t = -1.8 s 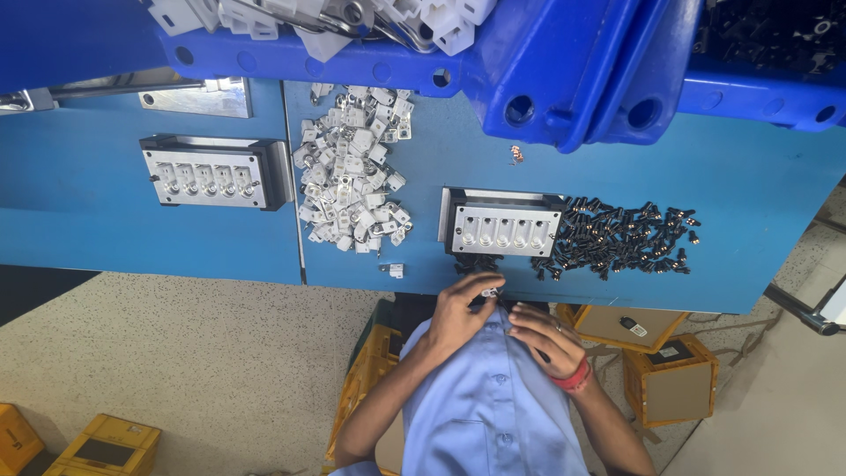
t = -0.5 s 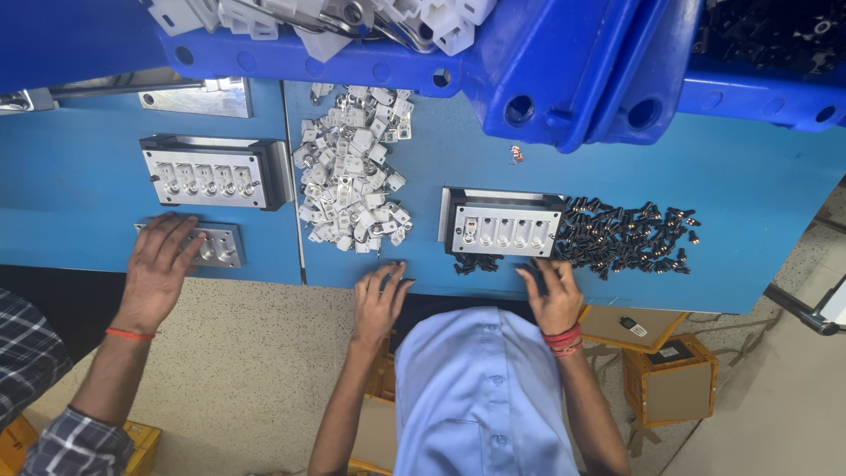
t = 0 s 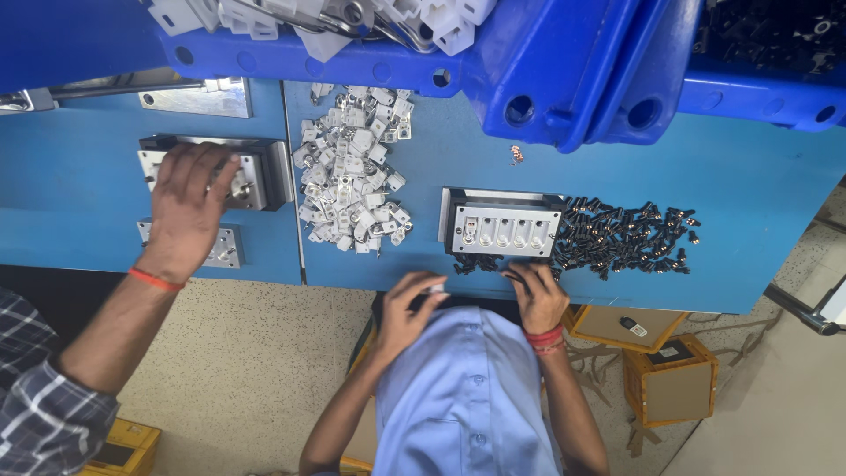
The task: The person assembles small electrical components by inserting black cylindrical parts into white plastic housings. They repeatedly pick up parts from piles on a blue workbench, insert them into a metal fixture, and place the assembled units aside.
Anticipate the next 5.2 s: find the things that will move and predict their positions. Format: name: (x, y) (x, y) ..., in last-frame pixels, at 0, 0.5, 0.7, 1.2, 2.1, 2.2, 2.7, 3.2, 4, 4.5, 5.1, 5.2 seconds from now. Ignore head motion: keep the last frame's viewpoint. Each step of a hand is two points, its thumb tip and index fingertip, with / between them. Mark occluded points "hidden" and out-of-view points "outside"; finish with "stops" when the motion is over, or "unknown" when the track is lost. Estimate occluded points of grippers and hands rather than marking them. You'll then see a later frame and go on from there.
black tweezers: (521, 283) (524, 316) (519, 311) (494, 336) (518, 261) (544, 275) (553, 291) (532, 328) (512, 336) (525, 328) (564, 267) (579, 279)
white plastic housing: (436, 287) (491, 304) (483, 302) (472, 306) (489, 231) stops
white plastic housing: hidden hidden hidden hidden hidden hidden (491, 304) (474, 292) (486, 303) (504, 317) (506, 232) (506, 232)
left hand: (443, 300)/(442, 280) (491, 311)/(499, 292) (486, 308)/(493, 288) (475, 317)/(485, 295) (387, 259)/(405, 232) (390, 258)/(404, 230) (492, 305)/(480, 297) (474, 299)/(466, 292) (490, 309)/(499, 289) (485, 364)/(491, 302) (390, 236)/(391, 225) (399, 242)/(398, 231)
right hand: (508, 276)/(513, 265) (499, 311)/(505, 301) (513, 313)/(515, 300) (488, 346)/(486, 336) (497, 253)/(508, 228) (526, 266)/(531, 251) (535, 285)/(548, 274) (509, 327)/(520, 312) (511, 354)/(507, 340) (495, 323)/(512, 302) (542, 258)/(552, 244) (559, 269)/(566, 259)

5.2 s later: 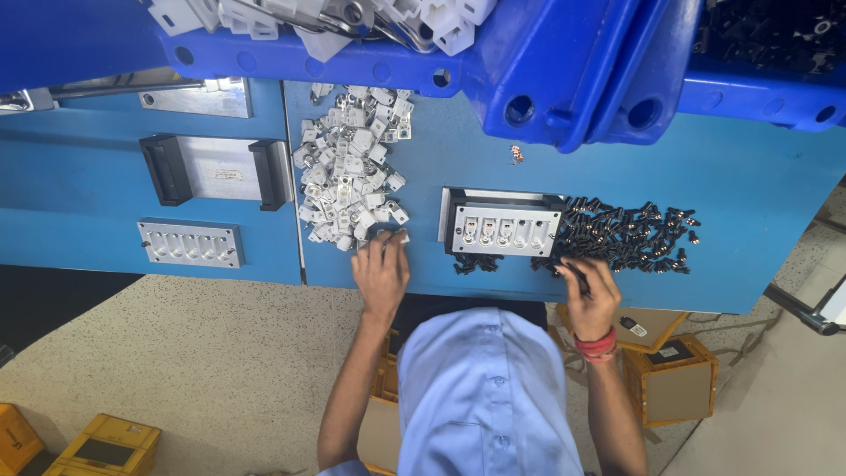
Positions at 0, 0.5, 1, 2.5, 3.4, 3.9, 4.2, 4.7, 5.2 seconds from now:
black tweezers: (579, 279) (550, 283) (534, 334) (538, 252) (529, 329) (512, 313) (506, 337) (513, 344) (545, 291)
white plastic housing: hidden (431, 274) (504, 316) (525, 236) stops
white plastic housing: hidden (387, 241) (387, 241) (386, 242) (472, 283) (474, 297) (478, 298) (484, 304) (530, 278)
left hand: (399, 243)/(398, 231) (428, 281)/(432, 268) (494, 320)/(512, 300) (397, 250)/(377, 234) (471, 297)/(472, 284) (478, 304)/(483, 287) (482, 303)/(493, 282) (488, 313)/(499, 293) (486, 305)/(477, 257)
right hand: (558, 269)/(566, 259) (530, 272)/(543, 264) (511, 329)/(518, 317) (514, 250)/(530, 228) (503, 332)/(509, 314) (511, 311)/(509, 301) (502, 355)/(504, 350) (503, 341)/(500, 334) (515, 291)/(534, 272)

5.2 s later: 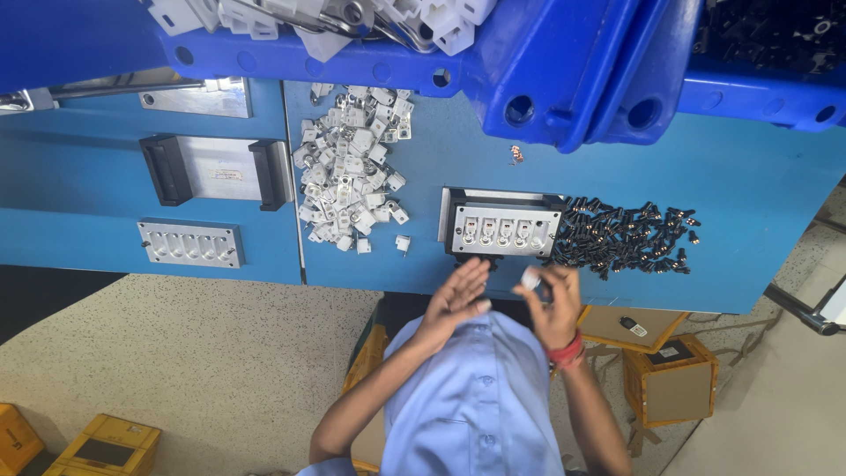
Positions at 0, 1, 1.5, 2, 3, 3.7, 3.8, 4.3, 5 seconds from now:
five-slot metal fixture plate: (504, 231) (457, 254) (211, 191) (203, 178) stops
five-slot metal fixture plate: (190, 243) (190, 243) (190, 243) (190, 243) (508, 232) stops
black tweezers: (545, 291) (535, 275) (567, 273) (572, 291) (586, 290) (557, 287) (553, 297) (496, 309) (512, 317)
white plastic housing: (402, 243) (402, 243) (402, 243) (402, 243) (402, 243) (402, 243) (402, 243) (414, 241) (484, 305)
left hand: (486, 305)/(477, 257) (444, 274)/(441, 250) (206, 203)/(199, 181) (182, 275)/(168, 226) (512, 256)/(526, 199) (464, 262)/(438, 218) (429, 256)/(406, 237) (435, 267)/(417, 241) (482, 311)/(492, 287)
right hand: (515, 291)/(534, 271) (504, 287)/(525, 248) (547, 268)/(559, 252) (553, 282)/(562, 269) (572, 280)/(578, 270) (538, 275)/(549, 269) (535, 285)/(541, 278) (484, 309)/(482, 301) (487, 310)/(495, 298)

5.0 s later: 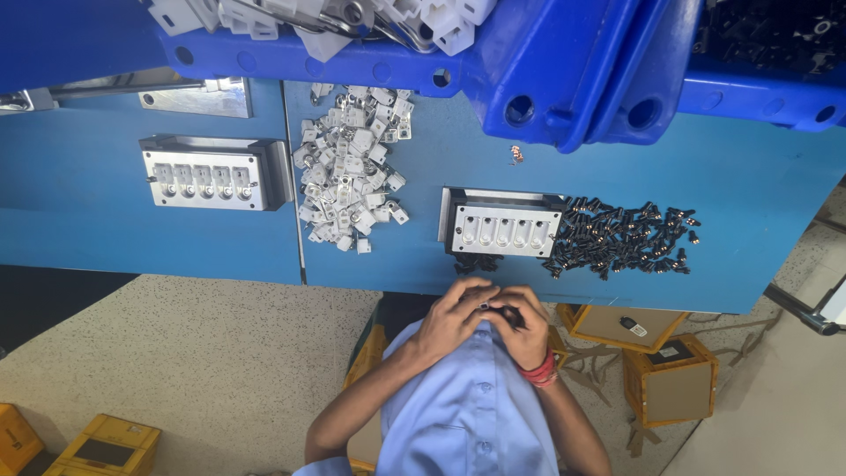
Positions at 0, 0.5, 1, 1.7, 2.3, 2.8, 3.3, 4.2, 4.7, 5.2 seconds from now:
black tweezers: (512, 317) (521, 335) (528, 320) (560, 282) (547, 303) (524, 329) (532, 337) (550, 327) (571, 292) (556, 281)
white plastic housing: (484, 305) (492, 295) (471, 231) stops
white plastic housing: hidden hidden hidden hidden hidden (475, 295) (488, 300) (489, 230) stops
left hand: (482, 311)/(492, 287) (494, 301)/(503, 283) (474, 246)/(473, 221) (354, 229)/(334, 212) (438, 236)/(422, 213) (483, 296)/(478, 284) (489, 306)/(500, 287) (497, 244)/(490, 220) (428, 228)/(442, 196) (428, 268)/(447, 253)
right hand: (487, 310)/(494, 298) (512, 333)/(510, 327) (522, 326)/(524, 325) (543, 274)/(556, 262) (531, 287)/(531, 277) (501, 322)/(505, 313) (523, 333)/(520, 326) (543, 335)/(549, 330) (559, 283)/(566, 273) (541, 270)/(550, 262)

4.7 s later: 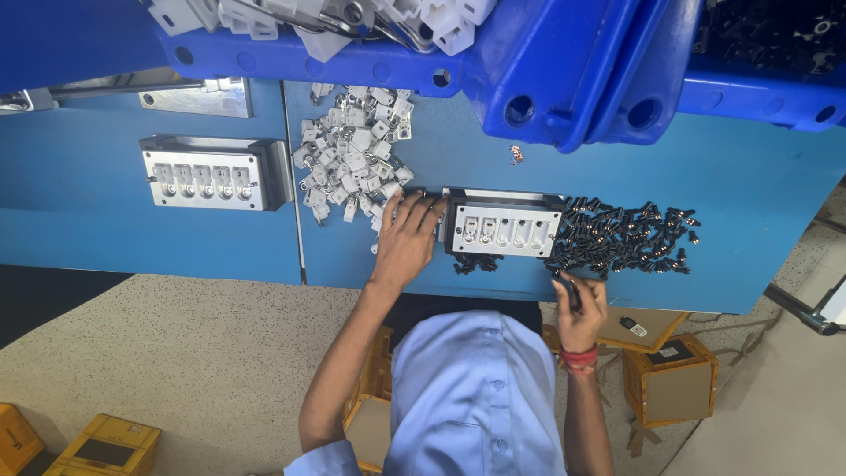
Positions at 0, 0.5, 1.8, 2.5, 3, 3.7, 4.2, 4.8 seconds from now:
black tweezers: (570, 292) (555, 281) (532, 343) (518, 319) (535, 247) (569, 290) (534, 324) (504, 341)
white plastic housing: hidden (440, 263) (486, 301) (500, 308) (522, 231) stops
white plastic housing: hidden hidden hidden hidden hidden (466, 296) (502, 309) (477, 303)
left hand: (427, 228)/(440, 196) (427, 268)/(446, 253) (487, 308)/(497, 289) (483, 337)/(497, 289) (398, 272)/(415, 250) (469, 303)/(461, 291) (505, 320)/(513, 298) (480, 309)/(489, 289)
right hand: (557, 283)/(564, 273) (540, 270)/(548, 262) (515, 338)/(517, 333) (492, 317)/(506, 296) (518, 243)/(530, 223) (553, 279)/(565, 271) (507, 314)/(519, 307) (501, 358)/(501, 349)

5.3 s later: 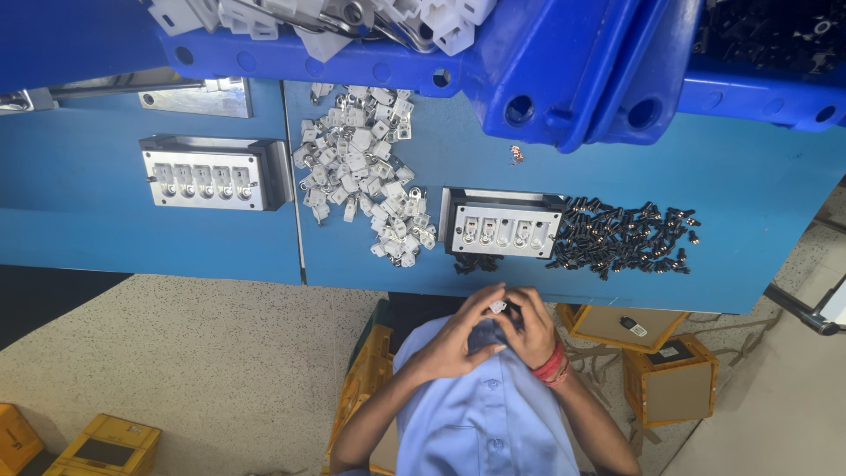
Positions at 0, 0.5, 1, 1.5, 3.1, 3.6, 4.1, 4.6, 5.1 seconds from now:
five-slot metal fixture plate: (504, 231) (504, 231) (504, 231) (504, 231) (505, 231) (370, 274) (115, 181) stops
black tweezers: (514, 316) (529, 252) (572, 289) (523, 324) (562, 246) (592, 293) (549, 309) (561, 294) (575, 273)
white plastic housing: (497, 307) (507, 231) (507, 231) (507, 231) hidden hidden hidden hidden hidden
white plastic housing: hidden hidden (454, 299) (491, 305) (542, 232) hidden hidden hidden hidden
left hand: (496, 347)/(497, 294) (415, 254)/(399, 244) (463, 299)/(455, 288) (481, 315)/(495, 297) (486, 271)/(487, 247) (357, 291)/(342, 264) (109, 190)/(104, 164) (185, 239)/(200, 237) (424, 269)/(417, 263)
right hand: (491, 315)/(502, 291) (509, 249)/(523, 226) (558, 278)/(561, 269) (497, 325)/(507, 315) (536, 246)/(555, 221) (570, 287)/(587, 271) (532, 299)/(543, 285) (551, 287)/(551, 271) (556, 265)/(566, 252)

